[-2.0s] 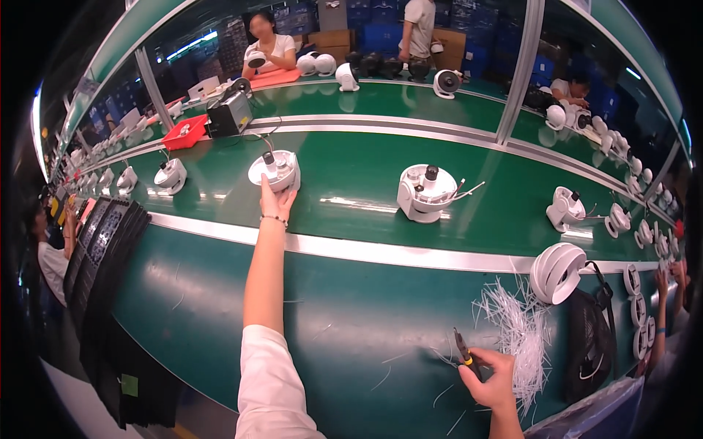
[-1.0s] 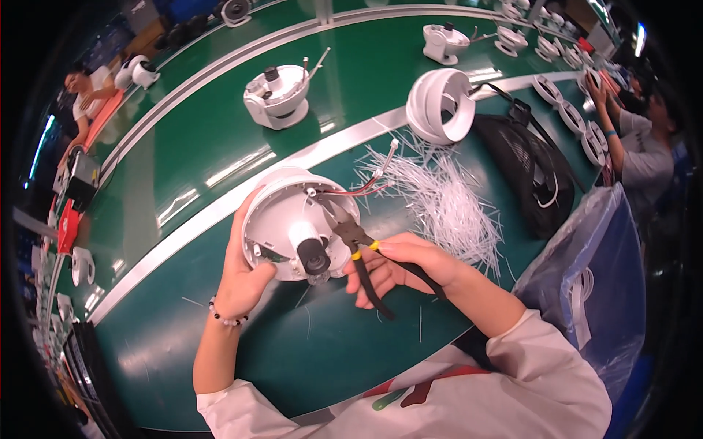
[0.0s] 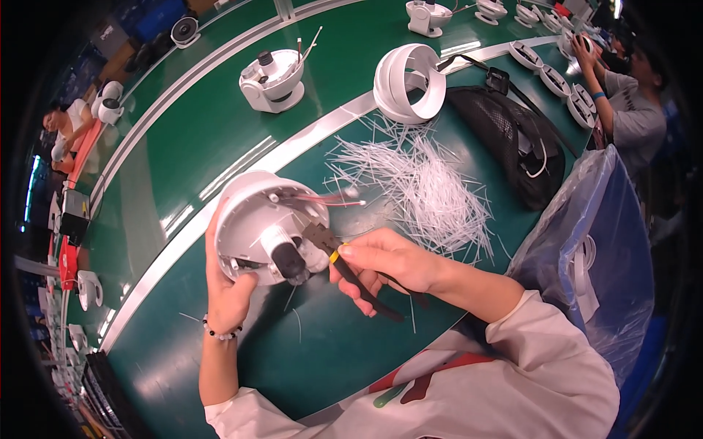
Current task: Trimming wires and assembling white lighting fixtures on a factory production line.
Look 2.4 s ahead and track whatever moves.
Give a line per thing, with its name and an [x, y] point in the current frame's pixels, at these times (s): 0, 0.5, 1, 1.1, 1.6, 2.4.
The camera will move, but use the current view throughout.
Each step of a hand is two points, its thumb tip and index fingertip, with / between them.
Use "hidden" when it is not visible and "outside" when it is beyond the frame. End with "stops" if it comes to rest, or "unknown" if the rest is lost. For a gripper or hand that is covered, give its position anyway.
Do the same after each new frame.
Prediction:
black and yellow wire cutters: [332, 247] [338, 245] [351, 221] [355, 219] [333, 236] [326, 337]
white dome fixture with wires: [271, 228] [180, 180] [166, 163] [140, 181] stops
left hand: [247, 275]/[225, 213] [178, 215]/[158, 187] [160, 175]/[170, 170] [135, 212]/[139, 194] unknown
right hand: [341, 252]/[335, 284] [362, 244]/[321, 283] [379, 219]/[332, 250] [380, 219]/[333, 247] [354, 237]/[322, 259] [344, 355]/[310, 329]

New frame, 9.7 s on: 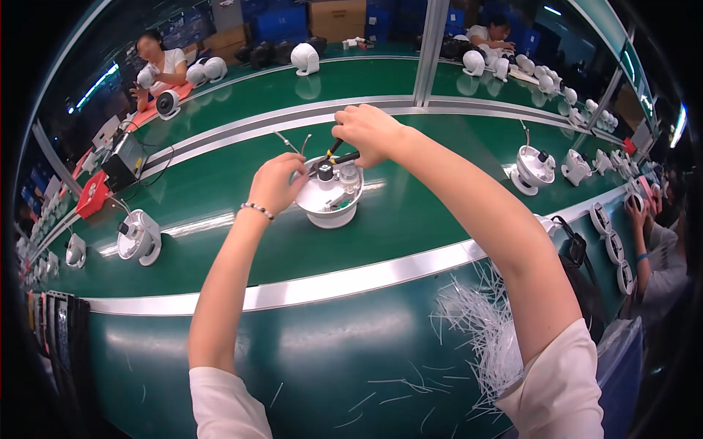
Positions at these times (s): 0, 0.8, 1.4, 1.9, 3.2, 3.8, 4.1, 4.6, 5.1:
black and yellow wire cutters: [330, 157] [361, 156] [315, 157] [231, 221] [257, 269] [262, 264] [261, 263] [312, 258] [392, 236]
white dome fixture with wires: [138, 236] [138, 236] [138, 236] [187, 213] [218, 249] [216, 256] [214, 257] [200, 236] [265, 196]
left hand: [302, 178]/[303, 170] [329, 158]/[329, 157] [190, 222]/[207, 225] [187, 243]/[170, 227] [211, 301]/[183, 249] [210, 308]/[177, 248] [210, 305]/[178, 247] [219, 274]/[168, 235] [255, 207]/[260, 202]
right hand: [361, 156]/[349, 137] [395, 154]/[389, 141] [362, 159]/[350, 130] [256, 243]/[255, 235] [274, 274]/[270, 293] [282, 262]/[276, 287] [276, 262]/[280, 291] [343, 253]/[329, 278] [437, 225]/[379, 250]

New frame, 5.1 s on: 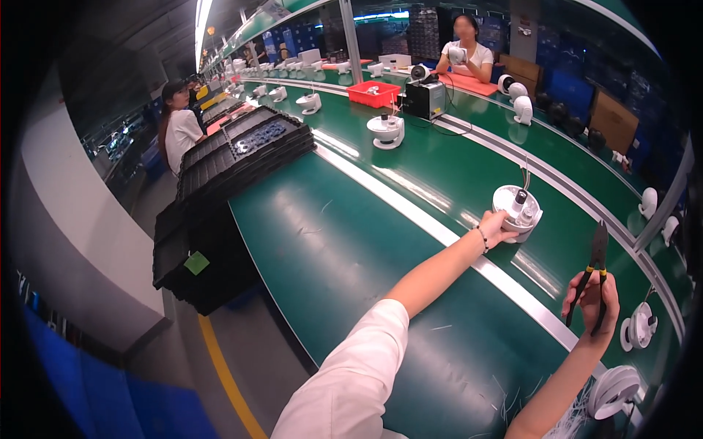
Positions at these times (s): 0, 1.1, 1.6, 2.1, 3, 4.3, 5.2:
black and yellow wire cutters: [596, 264] [564, 428] outside outside outside outside outside
white dome fixture with wires: [516, 212] [641, 341] stops
left hand: [507, 212]/[508, 212] [367, 334]/[386, 308] [367, 325]/[376, 295] [391, 318]/[399, 303] [397, 277]/[403, 271] [306, 201]/[303, 199] [467, 339]/[474, 340]
right hand: [607, 282]/[574, 280] [563, 438]/outside outside outside unknown

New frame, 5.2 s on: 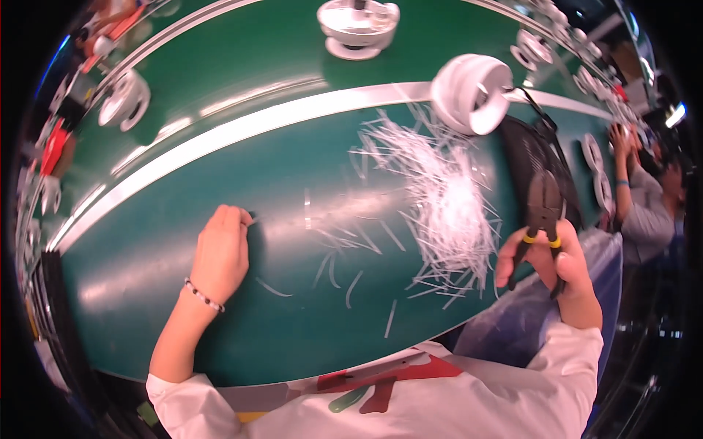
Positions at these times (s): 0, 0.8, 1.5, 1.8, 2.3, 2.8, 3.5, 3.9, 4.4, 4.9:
black and yellow wire cutters: [542, 227] [553, 180] [578, 210] [566, 214] [561, 223] [552, 207] [499, 223] [482, 213] [491, 210] [499, 214]
white dome fixture with wires: [124, 99] [124, 99] [124, 99] [124, 99] [124, 99] [124, 99] [324, 104] [385, 173] [387, 175] [369, 131]
left hand: [239, 227]/[243, 220] [416, 280]/[430, 271] [313, 306]/[337, 298] [325, 280]/[357, 266] [358, 330]/[371, 324] [208, 64]/[223, 71] [306, 135]/[323, 99] [376, 218]/[389, 172] [376, 225]/[385, 159] [359, 176]/[348, 122]
right hand: [560, 261]/[511, 247] [568, 212]/[519, 219] [602, 238]/[526, 235] [589, 248]/[523, 238] [580, 255]/[522, 246] [576, 238]/[518, 233] [544, 254]/[491, 281] [509, 224]/[464, 261] [516, 219]/[474, 261] [520, 226]/[486, 266]

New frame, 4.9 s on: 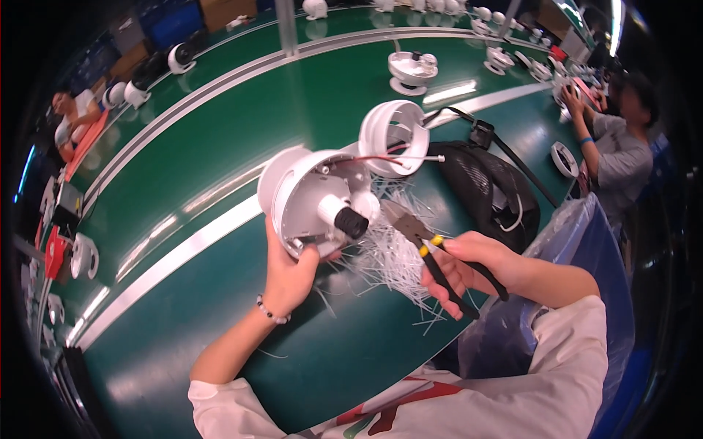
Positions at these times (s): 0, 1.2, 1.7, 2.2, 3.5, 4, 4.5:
black and yellow wire cutters: [424, 239] [427, 215] [434, 189] [426, 208] [403, 255] [419, 260] [471, 233]
white dome fixture with wires: [317, 202] [258, 126] stops
white dome fixture with wires: [83, 257] [83, 257] [84, 227] [91, 174] [327, 243] [286, 221] [256, 228]
left hand: [313, 242]/[294, 202] [94, 273]/[86, 285] unknown
right hand: [446, 243]/[428, 286] [443, 218]/[423, 252] [448, 192]/[426, 224] [445, 215]/[421, 252] [423, 249]/[415, 300] [442, 262]/[424, 306] [501, 240]/[451, 287]

